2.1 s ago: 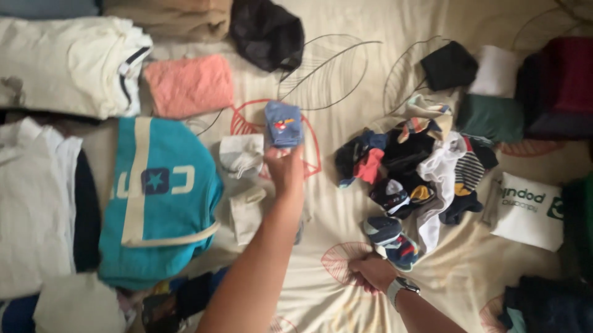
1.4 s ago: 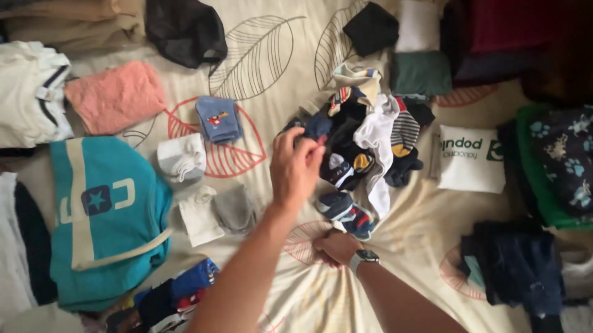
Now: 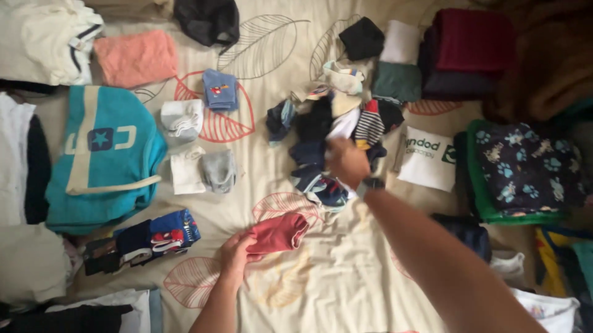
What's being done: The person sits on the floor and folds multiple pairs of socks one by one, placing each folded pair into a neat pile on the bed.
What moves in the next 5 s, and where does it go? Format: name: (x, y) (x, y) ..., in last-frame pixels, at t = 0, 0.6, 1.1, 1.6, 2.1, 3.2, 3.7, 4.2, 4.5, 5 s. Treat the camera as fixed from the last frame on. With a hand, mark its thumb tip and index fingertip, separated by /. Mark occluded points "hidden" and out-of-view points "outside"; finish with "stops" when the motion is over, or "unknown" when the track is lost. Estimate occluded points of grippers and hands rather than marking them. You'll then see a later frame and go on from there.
coral red sock: (277, 235) (276, 240) (276, 243) (276, 241) (277, 239) (285, 226) stops
small white garment: (345, 128) (369, 186) (331, 153) (344, 141) stops
black garment with straps: (316, 120) (316, 120) (317, 109) (347, 97) stops
striped sock with yellow toe and red heel: (330, 149) (330, 149) (324, 157) (318, 166) (332, 155) hidden (325, 208) stops
navy and pale teal sock: (324, 191) (324, 191) (324, 191) (307, 187) (330, 193) (365, 319) (352, 327) (340, 309) (339, 268) (362, 202)
navy sock with white emblem: (309, 157) (309, 157) (285, 163) (278, 165) (278, 165) (278, 165) (278, 165) (278, 165) (278, 165) (275, 152)
left hand: (252, 239)/(255, 235) (249, 237)/(254, 238) (249, 239)/(253, 240) (248, 236)/(253, 239) (250, 234)/(255, 235) outside/(356, 311) outside/(325, 322) outside/(327, 297) (326, 286)/(320, 252) (280, 167)/(261, 145)
right hand: (330, 157)/(330, 143) (345, 207)/(359, 183) (343, 108)/(342, 109) (303, 199)/(313, 166) (323, 204)/(335, 175) outside/(406, 288) outside/(367, 301) (342, 328)/(341, 283) (341, 274)/(341, 250) (368, 209)/(369, 187)

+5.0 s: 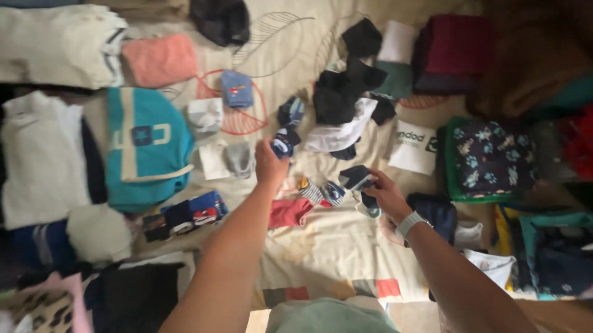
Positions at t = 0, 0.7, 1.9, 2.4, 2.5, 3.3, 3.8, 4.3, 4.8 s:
black garment with straps: (343, 91) (343, 91) (316, 162) (318, 147) stops
beige underwear: hidden hidden (321, 93) (279, 178) (278, 181) (317, 177) (336, 242) (408, 330) (405, 329)
navy and pale teal sock: (359, 183) (360, 151) (363, 156) stops
navy sock with white emblem: (284, 143) (285, 130) hidden (288, 139) stops
left hand: (287, 155)/(270, 137) (305, 131)/(307, 130) (317, 93)/(315, 80) (269, 174)/(274, 168) (269, 182)/(275, 172) (285, 188)/(300, 177) (276, 239)/(288, 227) outside/(383, 307) outside
right hand: (364, 190)/(366, 171) (368, 156)/(365, 146) (331, 183)/(322, 168) (344, 108)/(345, 100) (340, 90)/(341, 66) (367, 164)/(360, 173) (395, 227)/(371, 232) (449, 280)/(390, 306) (411, 308)/(393, 291)

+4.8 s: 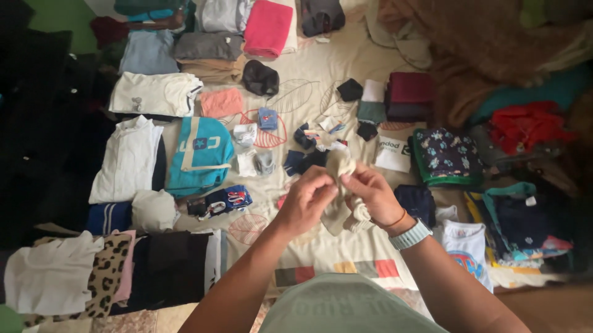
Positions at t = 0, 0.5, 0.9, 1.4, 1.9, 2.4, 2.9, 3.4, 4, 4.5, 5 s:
beige underwear: (343, 188) (336, 176) (320, 168) (321, 188) (342, 181) (319, 180) (327, 191) (324, 216) (318, 182) (286, 206) (281, 201)
left hand: (334, 183)/(334, 186) (329, 169)/(327, 153) (313, 169)/(320, 157) (301, 167)/(310, 169) (332, 202)/(335, 176) (323, 194)/(316, 187) (321, 196)/(325, 182) (312, 200)/(325, 202) (280, 182)/(284, 185) (263, 171)/(272, 174) (217, 169)/(226, 171)
right hand: (346, 176)/(337, 172) (343, 172)/(339, 168) (325, 176)/(330, 171) (333, 160)/(324, 170) (361, 141)/(338, 151) (336, 183)/(329, 178) (344, 166)/(334, 170) (316, 184)/(312, 181) (360, 156)/(350, 157) (312, 205)/(303, 192) (332, 197)/(329, 201)

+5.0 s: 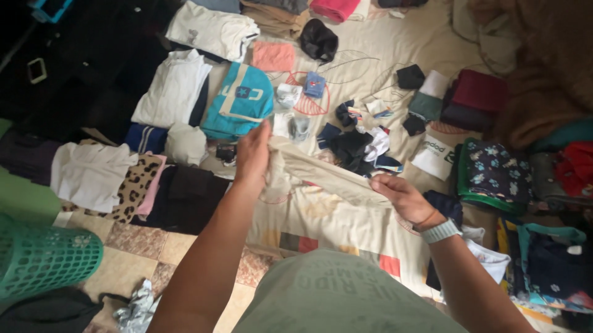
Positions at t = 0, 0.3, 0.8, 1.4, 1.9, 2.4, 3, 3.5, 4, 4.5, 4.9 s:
beige underwear: (320, 174) (317, 181) (307, 184) (287, 177) (321, 145) (313, 123) outside hidden hidden hidden hidden
left hand: (268, 124)/(275, 129) (303, 128)/(320, 145) (300, 185)/(298, 169) (275, 189)/(275, 177) (312, 182)/(316, 145) (325, 138)/(313, 96) outside (289, 163)/(294, 146) (299, 202)/(298, 195) (340, 179)/(339, 161) (361, 158)/(359, 160)
right hand: (372, 185)/(367, 188) (312, 203)/(308, 165) (309, 179)/(297, 168) (311, 154)/(296, 145) (320, 148)/(305, 151) (329, 112)/(307, 105) (388, 84)/(370, 99) (367, 144)/(357, 155) (377, 199)/(371, 201) (375, 209)/(369, 209) (371, 210)/(364, 209)

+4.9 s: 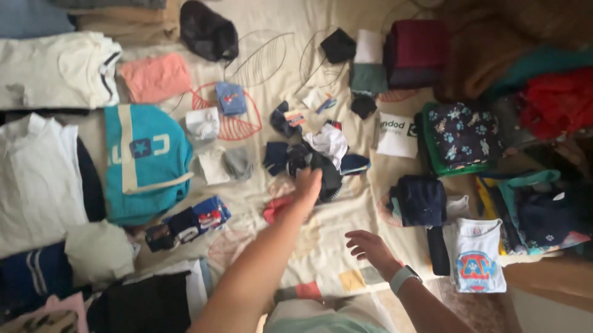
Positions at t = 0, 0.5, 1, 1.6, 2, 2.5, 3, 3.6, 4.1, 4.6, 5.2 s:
small white garment: (329, 143) (329, 143) (329, 143) (329, 143) (329, 143) (360, 187) (364, 186) (364, 193) stops
black garment with straps: (313, 171) (346, 245) (370, 272) (396, 244) (361, 134) (337, 116) stops
striped sock with yellow toe and red heel: (323, 191) (323, 191) (342, 198) (270, 199) (298, 217) (276, 185) (290, 210) (262, 205) (407, 214) (435, 223) (403, 260)
striped sock with yellow toe and red heel: hidden hidden hidden (316, 191) (316, 191) (336, 194) (354, 196) (400, 214) (422, 212) (444, 232) (408, 267)
left hand: (320, 173)/(317, 174) (337, 290)/(332, 291) (331, 199)/(324, 197) (270, 200)/(269, 203) (295, 208)/(295, 201) (280, 190)/(280, 183) (283, 196)/(289, 203) (260, 200)/(266, 198) (416, 253)/(428, 236) (468, 305)/(471, 262) (414, 239)/(412, 219)
right hand: (354, 240)/(345, 238) (360, 234)/(344, 226) (377, 286)/(359, 266) (415, 260)/(394, 242) (368, 148)/(379, 143) (351, 207)/(359, 189) (345, 197)/(348, 198) (403, 208)/(399, 199) (414, 215)/(410, 220) (465, 233)/(440, 235) (411, 278)/(388, 265)

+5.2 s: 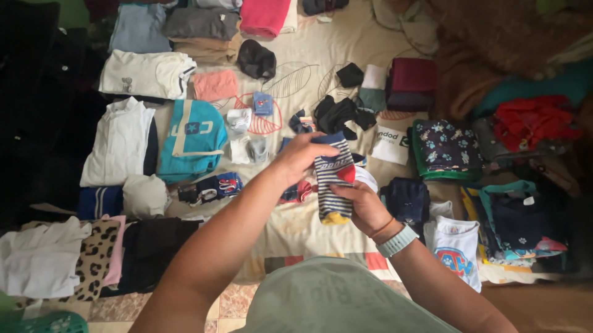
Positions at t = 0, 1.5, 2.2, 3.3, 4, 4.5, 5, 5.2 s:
small white garment: (365, 179) (365, 179) (365, 179) (365, 179) (365, 179) (342, 135) (337, 155) (337, 155)
black garment with straps: (335, 113) (335, 113) (335, 113) (344, 112) (340, 175) (338, 151) (326, 202) (329, 190)
striped sock with yellow toe and red heel: (334, 178) (249, 141) (261, 106) (269, 101) stops
striped sock with yellow toe and red heel: (334, 178) (252, 144) (262, 107) (269, 101) stops
navy and pale teal sock: (344, 165) (344, 165) (344, 165) (344, 165) (327, 140) (315, 123) (321, 129) (321, 129)
beige sock with orange and navy striped cuff: (307, 122) (307, 122) (307, 122) (283, 123) (271, 152) (273, 191) (272, 196) (271, 190)
left hand: (334, 151)/(338, 144) (250, 148)/(244, 140) (263, 115)/(261, 112) (275, 127)/(277, 125) (267, 148)/(270, 145) (278, 196)/(275, 187) (274, 195)/(272, 190) (274, 189)/(263, 185)
right hand: (335, 187)/(324, 182) (262, 138)/(253, 135) (297, 167)/(295, 168) (366, 134)/(363, 136) (347, 178)/(347, 186) (354, 152)/(356, 150) (337, 221)/(334, 216) (341, 177)/(355, 172)

